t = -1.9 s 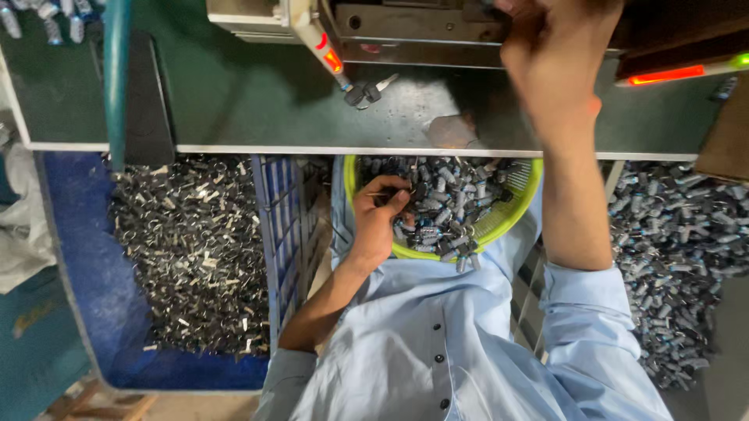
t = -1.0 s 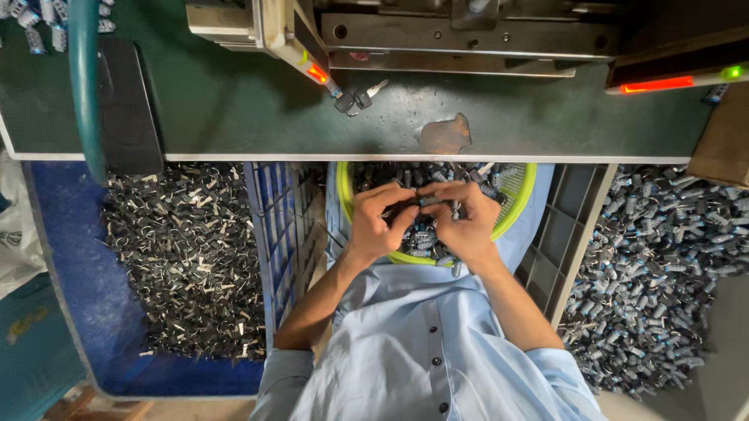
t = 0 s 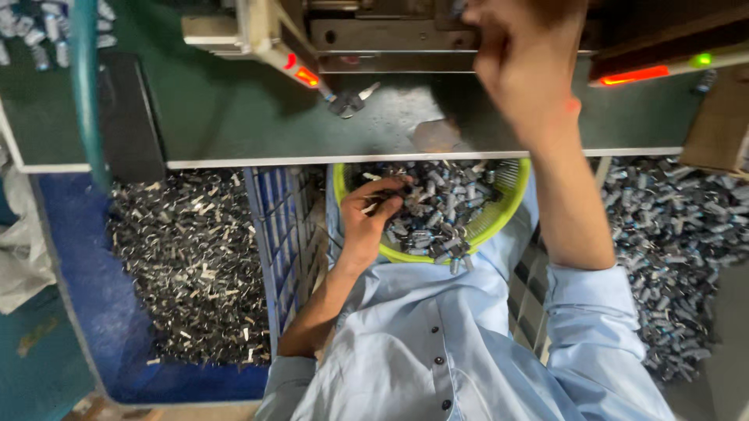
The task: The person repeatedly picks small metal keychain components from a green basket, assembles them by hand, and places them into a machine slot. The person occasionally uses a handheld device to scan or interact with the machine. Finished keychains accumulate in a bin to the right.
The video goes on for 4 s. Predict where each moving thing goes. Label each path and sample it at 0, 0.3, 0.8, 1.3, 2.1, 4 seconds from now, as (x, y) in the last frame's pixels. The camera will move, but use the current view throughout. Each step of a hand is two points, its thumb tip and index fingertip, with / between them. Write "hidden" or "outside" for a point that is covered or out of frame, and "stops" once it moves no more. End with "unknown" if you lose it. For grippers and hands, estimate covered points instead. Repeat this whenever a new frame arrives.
bunch of black-headed keys: (377, 202) (384, 191) (393, 206) (393, 218) (365, 220) (363, 240)
grey lock cylinder with blue cap: hidden hidden (434, 195) (473, 183) (457, 123) hidden
left hand: (400, 204)/(399, 187) (400, 191)/(404, 172) (417, 203)/(413, 187) (413, 211)/(400, 201) (384, 226)/(382, 208) (381, 244)/(391, 226)
right hand: (496, 48)/(479, 34) (413, 207)/(421, 183) (442, 196)/(446, 187) (472, 184)/(479, 178) (460, 116)/(468, 113) unknown

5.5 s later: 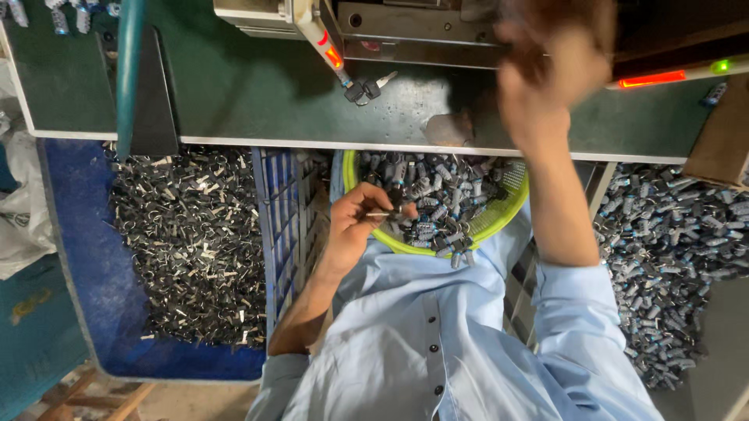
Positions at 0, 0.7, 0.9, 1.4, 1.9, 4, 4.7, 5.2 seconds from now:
bunch of black-headed keys: (382, 213) (381, 203) (398, 204) (384, 210) (372, 216) (389, 216) (420, 201) (389, 215)
grey lock cylinder with blue cap: hidden (418, 197) (427, 196) (489, 152) hidden hidden hidden hidden
grey lock cylinder with blue cap: hidden hidden hidden hidden hidden (428, 198) (442, 196) (520, 82)
left hand: (384, 213)/(387, 206) (399, 205)/(392, 192) (415, 205)/(414, 182) (400, 203)/(400, 190) (379, 221)/(375, 213) (407, 219)/(404, 209) (422, 209)/(431, 201) (404, 210)/(406, 209)
right hand: (527, 46)/(517, 39) (433, 197)/(422, 183) (441, 200)/(433, 182) (485, 149)/(508, 151) (520, 2)/(504, 0) (515, 81)/(505, 79) (443, 198)/(459, 187) (512, 96)/(537, 96)

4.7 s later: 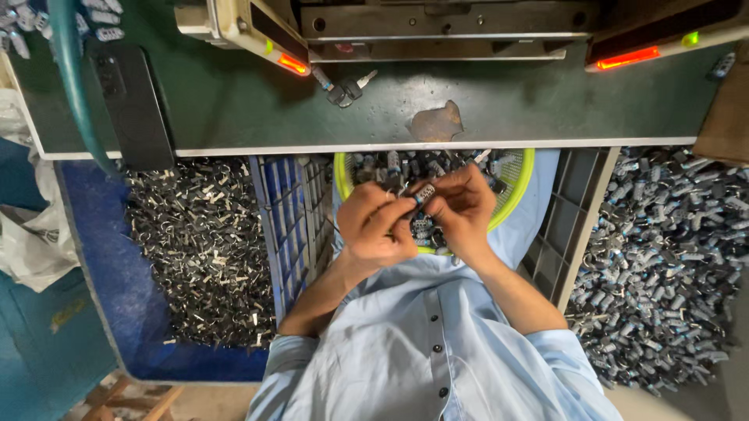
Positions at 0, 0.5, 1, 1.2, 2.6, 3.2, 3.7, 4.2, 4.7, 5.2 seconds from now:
bunch of black-headed keys: (398, 201) (372, 216) (375, 217) (374, 215) (354, 209) (385, 226) (241, 244) hidden hidden hidden
grey lock cylinder with blue cap: (424, 194) (487, 72) hidden hidden hidden hidden hidden hidden hidden hidden
grey lock cylinder with blue cap: hidden hidden hidden hidden hidden (417, 199) (448, 160) hidden hidden hidden
left hand: (401, 209)/(408, 201) (387, 211)/(388, 209) (390, 215)/(387, 212) (399, 215)/(392, 207) (374, 202)/(363, 193) (406, 215)/(403, 209) (262, 244)/(247, 234) outside outside outside
right hand: (429, 196)/(444, 183) (482, 87)/(505, 85) unknown

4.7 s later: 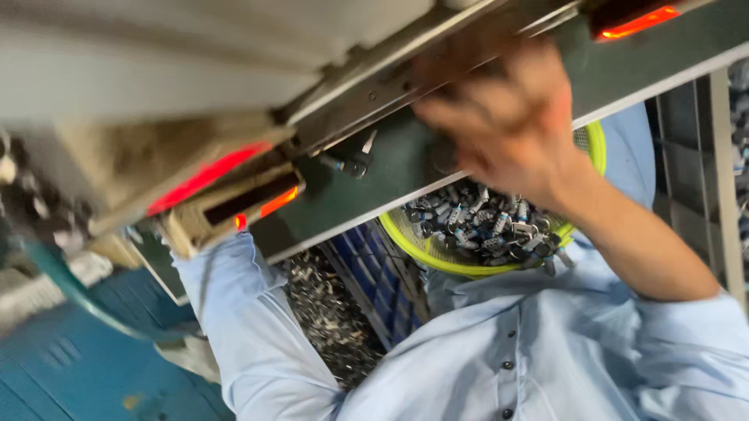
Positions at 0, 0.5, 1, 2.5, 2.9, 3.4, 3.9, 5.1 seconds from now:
grey lock cylinder with blue cap: hidden hidden hidden (384, 252) (497, 257) (500, 237) (450, 214) (428, 131)
blue-capped lock cylinder with keys: hidden hidden hidden hidden (542, 269) (568, 238) (552, 220) (564, 216)
left hand: (193, 41)/(204, 49) outside/(199, 10) outside (389, 253)/(374, 236) (497, 256)/(495, 244) (500, 233)/(502, 223) (447, 218)/(432, 206) (417, 116)/(418, 117)
right hand: (464, 130)/(443, 107) (555, 34)/(557, 34) (531, 42)/(545, 50) (496, 271)/(497, 263) (546, 260)/(540, 248) (587, 257)/(554, 218) (555, 227)/(546, 206) (578, 221)/(554, 200)

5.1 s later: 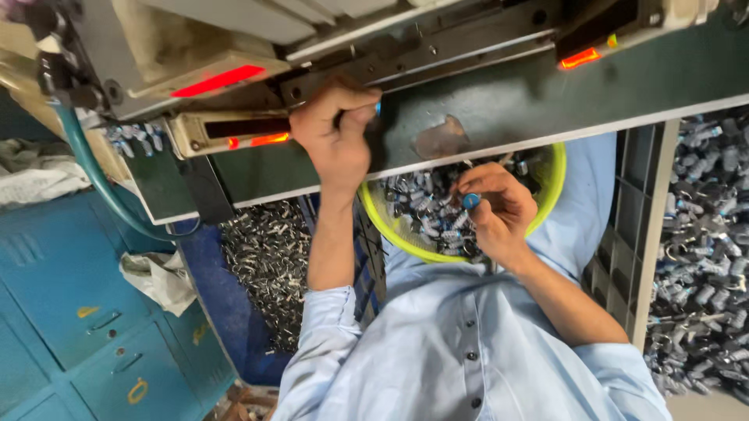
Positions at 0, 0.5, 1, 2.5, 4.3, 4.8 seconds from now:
grey lock cylinder with blue cap: (376, 108) (404, 153) (430, 194) (384, 138) hidden hidden
left hand: (370, 93)/(369, 94) (435, 179)/(450, 164) (417, 183)/(424, 181) (364, 132)/(367, 132) unknown
right hand: (476, 206)/(469, 190) (460, 226)/(456, 194) (468, 207)/(478, 188) (461, 207)/(465, 209) outside (676, 16)/(684, 34)

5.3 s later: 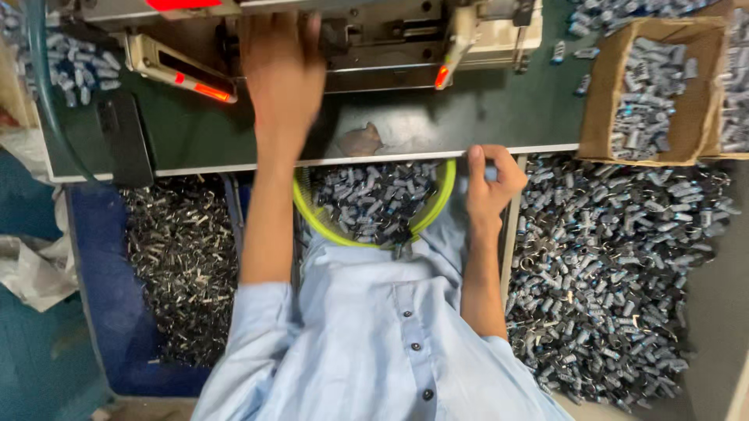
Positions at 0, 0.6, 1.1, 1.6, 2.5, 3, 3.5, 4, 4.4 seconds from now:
grey lock cylinder with blue cap: hidden hidden hidden (405, 239) (403, 192) (362, 132) hidden hidden hidden
black-headed keys on a ring: hidden hidden hidden hidden (331, 204) (303, 179) (299, 187) (316, 185) (319, 186)
left hand: (308, 22)/outside (348, 253)/(340, 243) (376, 244)/(376, 221) (344, 228)/(341, 212) (348, 204)/(346, 199) (323, 189)/(316, 183) (301, 181)/(303, 182) (315, 185)/(311, 178) (331, 184)/(327, 177)
right hand: (471, 143)/(471, 150) (391, 251)/(400, 214) (401, 249)/(397, 227) (407, 236)/(404, 229) (395, 192)/(412, 183) (362, 130)/(379, 124) (359, 71)/(345, 67) (350, 190)/(345, 178) (352, 188)/(354, 178)

